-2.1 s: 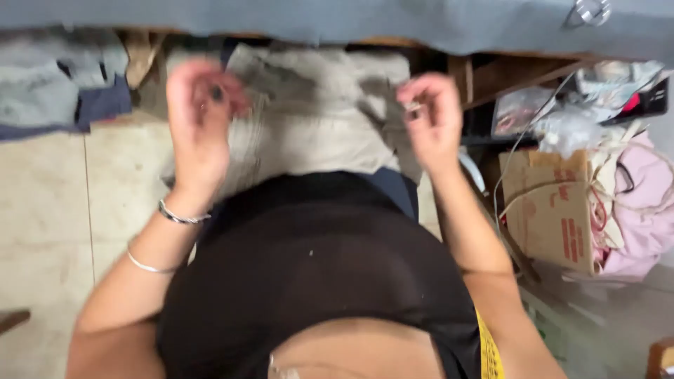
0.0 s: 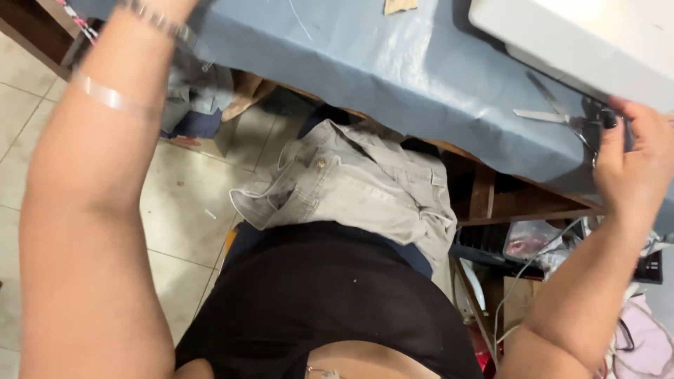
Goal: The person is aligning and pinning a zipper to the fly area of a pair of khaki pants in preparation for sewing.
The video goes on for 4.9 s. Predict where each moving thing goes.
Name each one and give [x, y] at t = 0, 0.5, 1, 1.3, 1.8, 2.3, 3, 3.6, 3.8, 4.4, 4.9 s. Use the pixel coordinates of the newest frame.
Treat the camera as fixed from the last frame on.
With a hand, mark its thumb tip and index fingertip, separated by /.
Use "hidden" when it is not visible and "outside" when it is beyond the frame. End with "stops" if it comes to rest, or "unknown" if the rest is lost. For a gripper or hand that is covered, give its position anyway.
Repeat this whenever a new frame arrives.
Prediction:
khaki pants: [358, 189] [358, 189] [358, 189] [358, 189] [358, 189] [356, 194] [366, 200] [363, 203] [362, 199] [370, 199] [363, 203]
beige zipper: hidden hidden hidden [401, 157] [392, 170] [387, 157] [405, 200] [377, 183] [384, 186] [417, 178] [378, 188]
right hand: [612, 121]/[614, 102] [598, 132]/[601, 119] [438, 151]/[463, 114] [426, 170]/[424, 148] [435, 175]/[434, 178] [405, 169]/[401, 174] [399, 217]/[410, 208] [379, 191]/[372, 177] [386, 201]/[384, 198] [430, 182]/[422, 194] [396, 205]/[390, 194]

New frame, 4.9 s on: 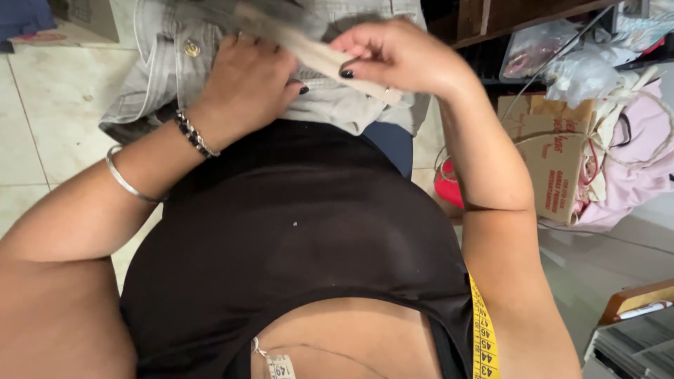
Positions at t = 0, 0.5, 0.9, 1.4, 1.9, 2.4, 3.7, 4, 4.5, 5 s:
khaki pants: [305, 74] [309, 74] [309, 75] [306, 77] [293, 76] [292, 82] [313, 79] [302, 77] [280, 85] [266, 84]
beige zipper: [311, 53] [288, 28] [301, 52] [306, 62] [304, 72] [312, 66] [323, 79] [324, 81] [276, 76] [303, 79]
left hand: [302, 91]/[283, 74] [307, 93]/[310, 99] [309, 88]/[285, 78] [294, 78]/[268, 71] [257, 73]/[293, 18] [255, 32]/[273, 41] [257, 79]/[240, 70] [266, 87]/[253, 71] [245, 97]/[243, 49] [244, 91]/[227, 49]
right hand: [345, 73]/[331, 57] [303, 39]/[307, 34] [330, 76]/[336, 78] [354, 110]/[367, 91] [348, 102]/[344, 97] [366, 91]/[385, 99] [367, 114]/[383, 96] [371, 109]/[387, 94] [271, 83]/[267, 70] [289, 94]/[290, 84]

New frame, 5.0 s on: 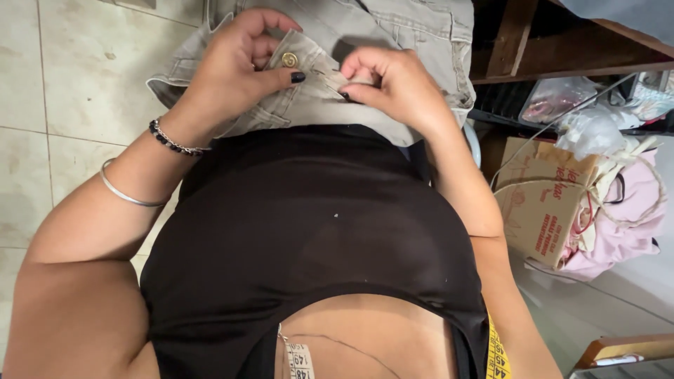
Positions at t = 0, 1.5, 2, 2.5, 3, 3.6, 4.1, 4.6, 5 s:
khaki pants: [326, 74] [337, 77] [339, 78] [339, 83] stops
beige zipper: [358, 77] [329, 68] [334, 61] [329, 67] [344, 58] [348, 59] [335, 56] [348, 71] [328, 68]
left hand: [300, 76]/[296, 33] [310, 89]/[296, 44] [313, 76]/[313, 57] [312, 69]/[315, 68] [331, 68]/[332, 54] [327, 61]/[325, 60] [323, 59]/[320, 62] [313, 47]/[313, 52] [323, 48]/[326, 53]
right hand: [340, 88]/[344, 79] [329, 82]/[330, 83] [342, 76]/[340, 77] [339, 79]/[337, 77] [353, 68]/[348, 70] [346, 76]/[354, 38] [338, 60]/[341, 60] [360, 86]/[364, 67] [333, 74]/[334, 61]

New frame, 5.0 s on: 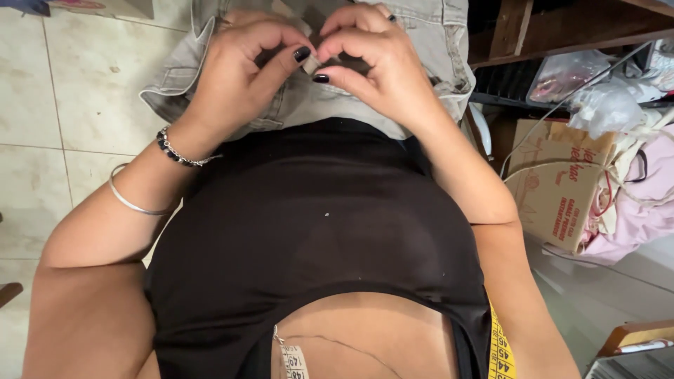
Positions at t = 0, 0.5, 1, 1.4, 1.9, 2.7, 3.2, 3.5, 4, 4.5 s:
beige zipper: [312, 63] [319, 59] [323, 53] [345, 46] [322, 39] [323, 45] [315, 42] [310, 38] [307, 39] [312, 42]
left hand: [304, 43]/[308, 48] [302, 46]/[310, 38] [290, 85]/[276, 22] [284, 60]/[281, 52] [290, 61]/[276, 53] [289, 97]/[271, 57] [288, 98]/[277, 54] [295, 96]/[276, 53] stops
right hand: [316, 69]/[317, 56] [324, 53]/[323, 46] [329, 49]/[327, 45] [329, 72]/[340, 75] [311, 96]/[315, 91] [310, 90]/[307, 87] [310, 84]/[306, 80] [310, 81]/[309, 79] [307, 76]/[310, 74] [305, 98]/[305, 84]

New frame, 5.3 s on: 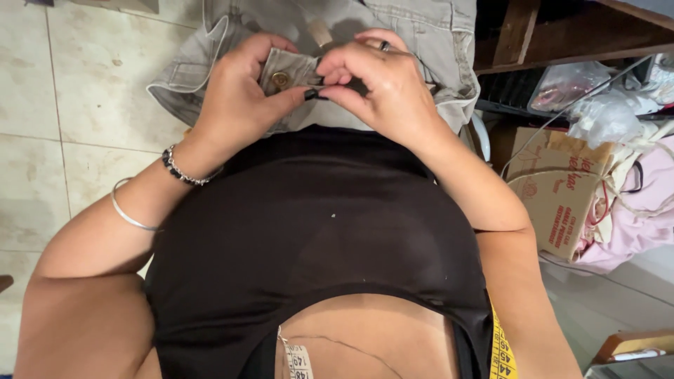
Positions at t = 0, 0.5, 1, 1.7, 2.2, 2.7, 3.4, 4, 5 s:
khaki pants: [326, 74] [327, 75] [327, 74] [327, 72] [324, 76] [325, 77] [324, 75] [323, 69] [334, 45]
beige zipper: [324, 40] [336, 54] [334, 55] [313, 44] [308, 44] [340, 68] [338, 62] [339, 61] [335, 67]
left hand: [303, 91]/[293, 54] [296, 88]/[292, 55] [307, 85]/[309, 54] [300, 87]/[298, 50] [300, 91]/[300, 53] [301, 89]/[301, 56] [299, 78]/[296, 48] [294, 69]/[293, 38] [308, 72]/[303, 44]
right hand: [316, 89]/[324, 73] [317, 89]/[323, 51] [334, 85]/[337, 65] [322, 80]/[315, 71] [307, 74]/[303, 75] [322, 68]/[316, 58] [324, 85]/[334, 71] [326, 77]/[339, 78] outside

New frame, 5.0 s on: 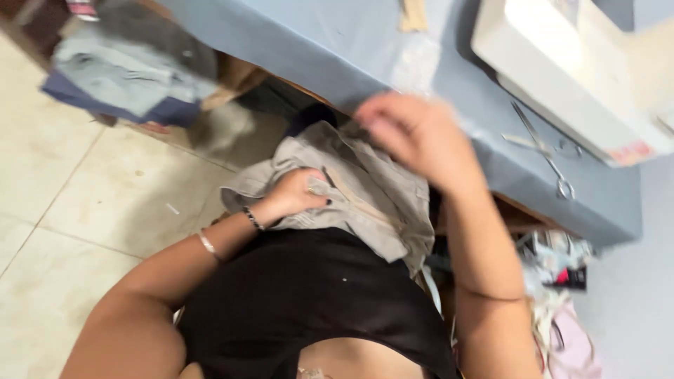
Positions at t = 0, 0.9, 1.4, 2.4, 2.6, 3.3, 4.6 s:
khaki pants: [348, 189] [344, 188] [324, 191] [337, 209] [338, 207] stops
right hand: [367, 117]/[358, 115] outside [371, 149]/[371, 152] [346, 208]/[351, 210] [342, 211]/[350, 212] [340, 210]/[348, 214] [346, 211]/[346, 213]

